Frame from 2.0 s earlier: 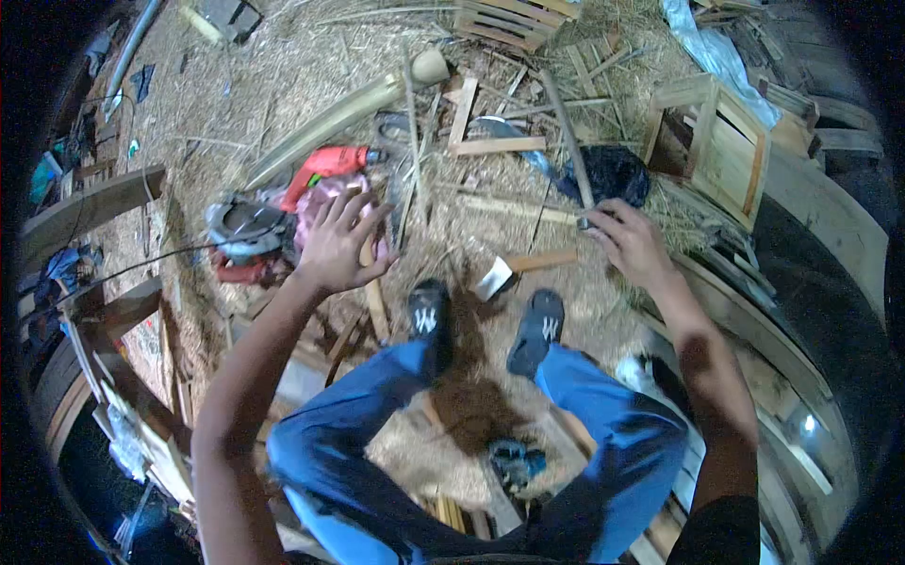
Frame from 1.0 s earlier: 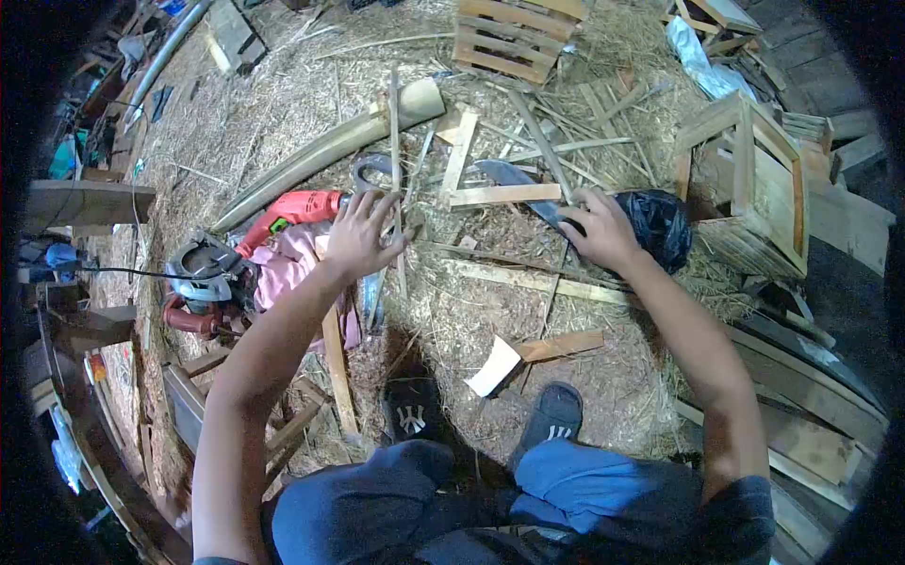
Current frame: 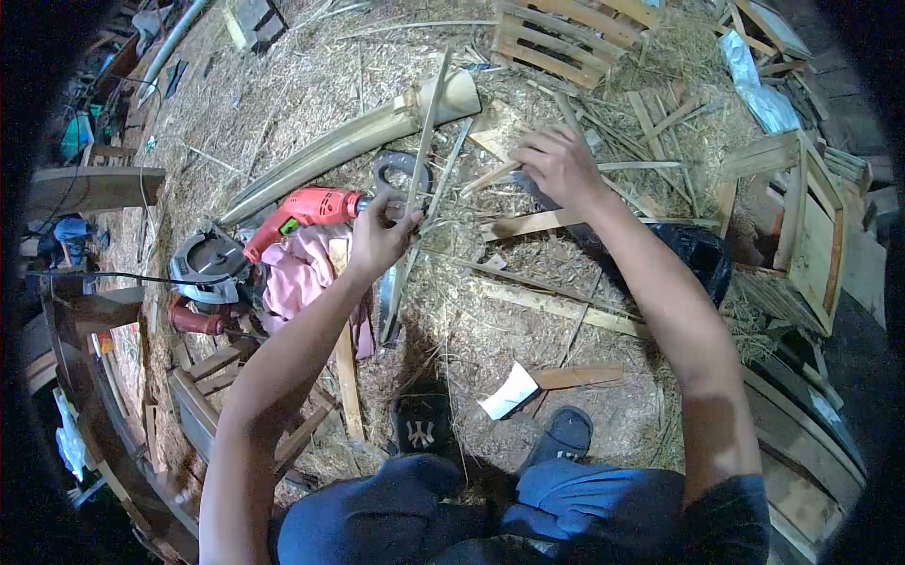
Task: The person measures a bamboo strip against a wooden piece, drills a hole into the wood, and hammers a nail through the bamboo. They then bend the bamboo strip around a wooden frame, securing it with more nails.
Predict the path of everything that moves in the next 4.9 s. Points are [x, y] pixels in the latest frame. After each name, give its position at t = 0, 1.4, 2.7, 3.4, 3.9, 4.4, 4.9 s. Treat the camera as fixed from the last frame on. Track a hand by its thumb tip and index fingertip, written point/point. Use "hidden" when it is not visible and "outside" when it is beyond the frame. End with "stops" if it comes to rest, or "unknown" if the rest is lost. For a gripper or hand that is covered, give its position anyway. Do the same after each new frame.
long thin bamboo strip: [419, 181] [422, 192] [421, 160] [416, 133] [414, 158] [443, 179] [451, 189]
short flat wooden piece: [498, 172] [526, 221] [583, 234] [569, 243] [570, 252] [600, 246] [606, 251]
left hand: [418, 211]/[409, 201] [414, 212]/[421, 205] [435, 197]/[436, 186] [419, 164]/[439, 161] [426, 167]/[437, 168] [480, 200]/[483, 191] [480, 198]/[482, 193]
right hand: [523, 165]/[519, 155] [556, 208]/[542, 193] [616, 252]/[624, 235] [608, 249]/[602, 241] [601, 240]/[601, 225] [539, 248]/[534, 233] [539, 243]/[532, 223]

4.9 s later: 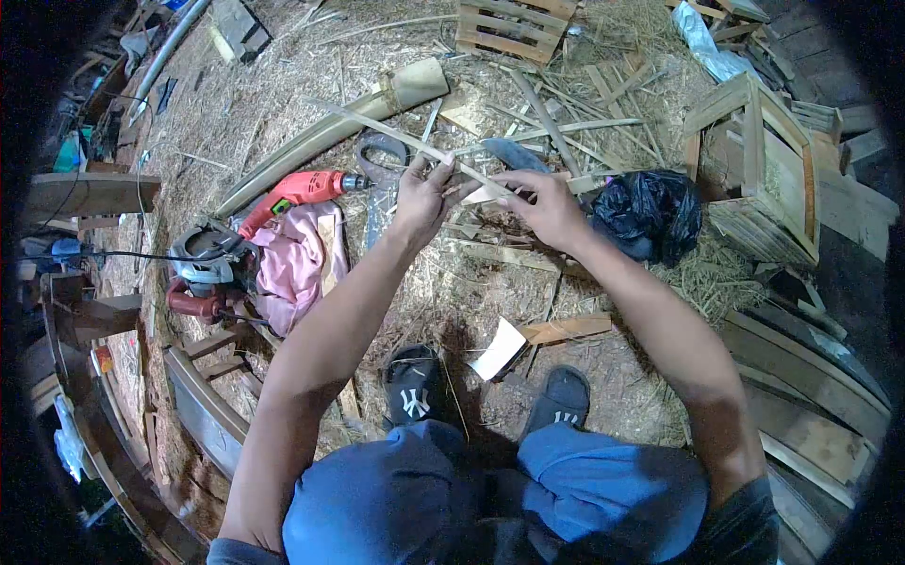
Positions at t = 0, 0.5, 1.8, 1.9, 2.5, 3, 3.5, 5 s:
long thin bamboo strip: [423, 148] [410, 152] [389, 150] [398, 152] [394, 186] [251, 214] [169, 318] [169, 318]
short flat wooden piece: [568, 186] [562, 187] [544, 189] [547, 189] [544, 188] [448, 177] [360, 192] [255, 278]
red electric drill: [300, 191] [300, 191] [300, 191] [300, 191] [300, 191] [300, 191] [300, 191] [273, 202]
left hand: [449, 153]/[451, 151] [446, 158]/[448, 156] [432, 161]/[430, 164] [432, 161]/[430, 166] [408, 178]/[411, 185] [370, 188]/[374, 181] [284, 231]/[284, 220] [265, 294]/[249, 281]
right hand: [505, 187]/[497, 171] [507, 195]/[503, 184] [497, 175]/[502, 165] [500, 172]/[505, 164] [538, 195]/[537, 188] [440, 186]/[450, 170] [359, 192]/[360, 181] [258, 185]/[265, 189]

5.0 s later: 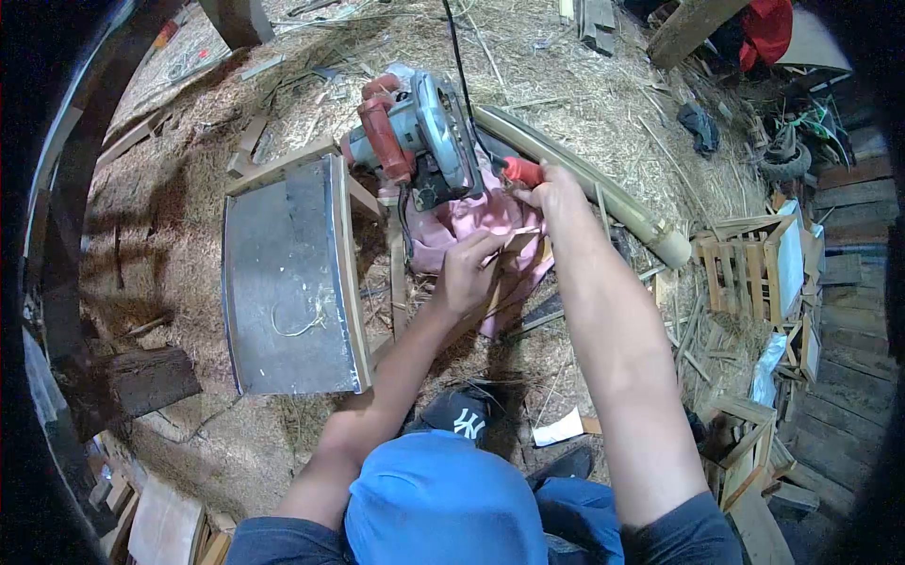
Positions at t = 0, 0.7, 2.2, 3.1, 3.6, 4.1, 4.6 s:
short flat wooden piece: [512, 237] [499, 249] [503, 203] [501, 216] [507, 223] [505, 217] [502, 215]
red electric drill: [523, 172] [574, 207] [676, 124] [629, 146] [627, 148] [608, 134] [606, 131]
left hand: [499, 255]/[507, 233] [489, 235]/[502, 220] [498, 217]/[493, 201] [498, 220]/[504, 203] [499, 225]/[504, 209] stops
right hand: [539, 153]/[530, 157] [589, 160]/[574, 156] [735, 140]/[705, 141] [674, 166]/[663, 168] [675, 169]/[658, 148] [629, 143]/[602, 87] [634, 143]/[607, 84]

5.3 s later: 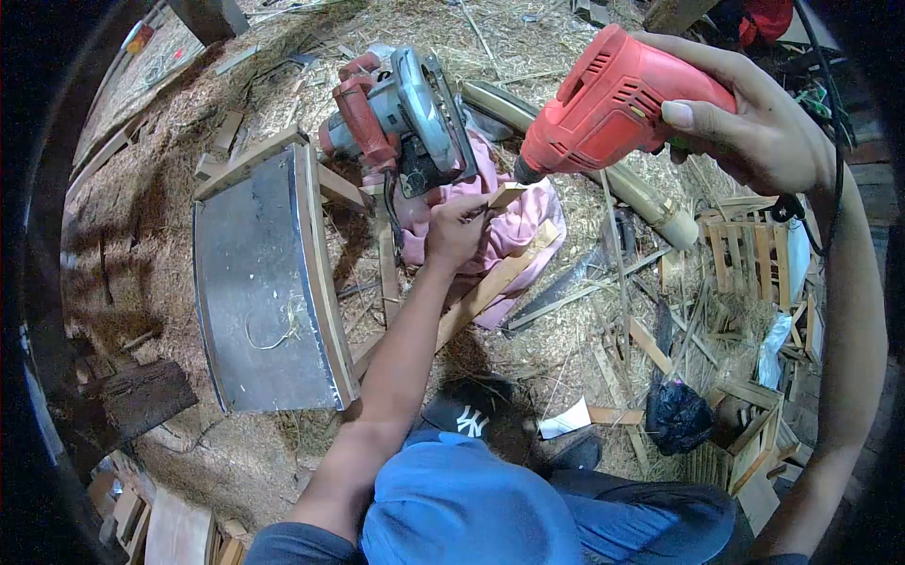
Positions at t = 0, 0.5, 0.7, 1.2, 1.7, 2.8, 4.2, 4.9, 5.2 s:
red electric drill: [622, 102] [615, 95] [615, 94] [623, 108] [627, 101] [621, 100] [614, 113] [614, 122] [616, 122]
right hand: [666, 110]/[625, 50] [651, 103]/[618, 40] [651, 100]/[619, 41] [655, 118]/[619, 50] [673, 113]/[638, 44] [661, 112]/[626, 42] [650, 139]/[616, 62] [656, 155]/[619, 52] [656, 154]/[617, 58]

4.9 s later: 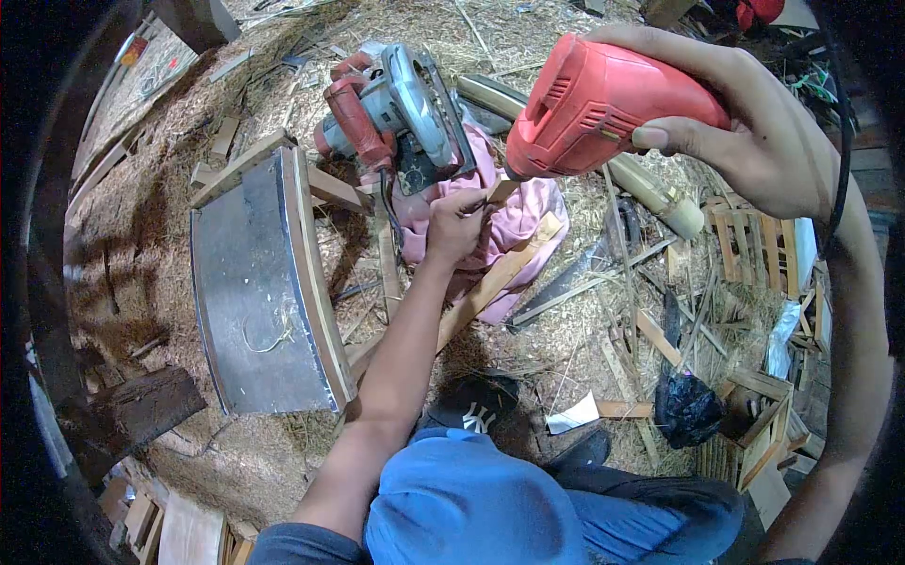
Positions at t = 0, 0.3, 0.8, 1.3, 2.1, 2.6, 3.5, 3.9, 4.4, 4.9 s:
short flat wooden piece: [498, 194] [500, 189] [499, 190] [500, 192] [508, 212] [511, 235] [485, 214] [481, 210] [511, 217] [596, 237]
red electric drill: [605, 107] [607, 107] [606, 109] [615, 94] [673, 97] [672, 96] [559, 119] [542, 131] [505, 158] [505, 158]
left hand: [490, 204]/[493, 189] [489, 200]/[493, 186] [490, 200]/[493, 187] [491, 204]/[495, 189] [501, 216]/[508, 199] [506, 233]/[512, 204] [495, 216]/[496, 197] [486, 219]/[487, 196] [504, 239]/[503, 221] [571, 247]/[574, 236]
right hand: [651, 140]/[606, 33] [652, 139]/[605, 39] [651, 140]/[606, 44] [649, 102]/[614, 37] [725, 88]/[697, 55] [721, 96]/[684, 105] [589, 121]/[559, 123] [572, 132]/[537, 136] [602, 174]/[580, 176] [697, 308]/[682, 302]

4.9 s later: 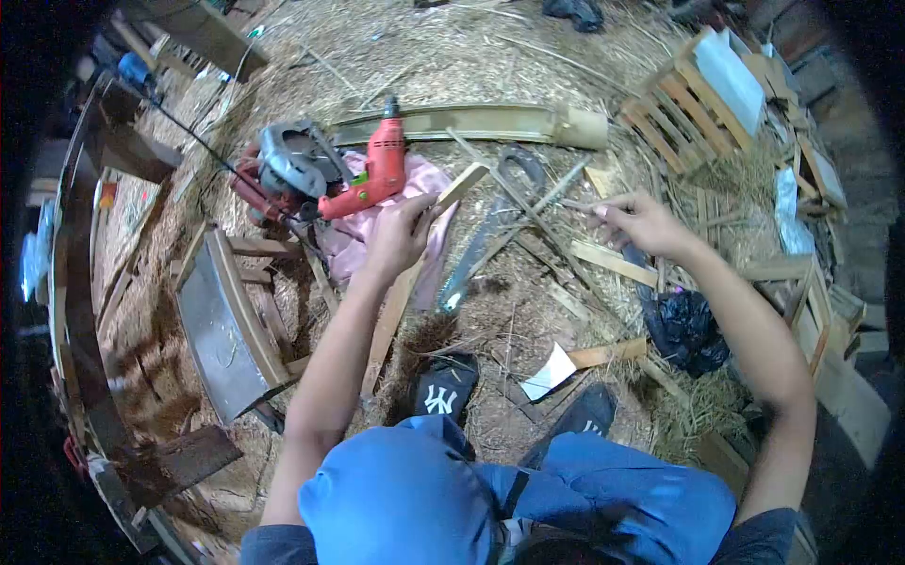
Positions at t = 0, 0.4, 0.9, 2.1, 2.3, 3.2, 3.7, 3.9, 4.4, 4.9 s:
long thin bamboo strip: [526, 209] [526, 209] [526, 209] [541, 222] [529, 217] [577, 153] [586, 175] [595, 183] [602, 185] [591, 188]
short flat wooden piece: [454, 191] [537, 217] [565, 230] [628, 231] [630, 245] [675, 224] [665, 226] [669, 226] [651, 231] [641, 220]
left hand: [431, 210]/[434, 200] [504, 220]/[529, 206] [536, 221]/[551, 208] [526, 192]/[507, 202] [509, 186]/[497, 185] [570, 126]/[560, 119] [575, 135]/[564, 131] [580, 138]/[571, 134] [588, 138]/[575, 134] [574, 143]/[562, 142]
right hand: [599, 205]/[586, 209] [603, 228]/[595, 225] [584, 236]/[577, 232] [615, 262]/[615, 248] [611, 273]/[610, 260] [653, 232]/[644, 227] [656, 231]/[642, 226] [659, 232]/[641, 228] [648, 235]/[633, 236] [645, 235]/[630, 217]

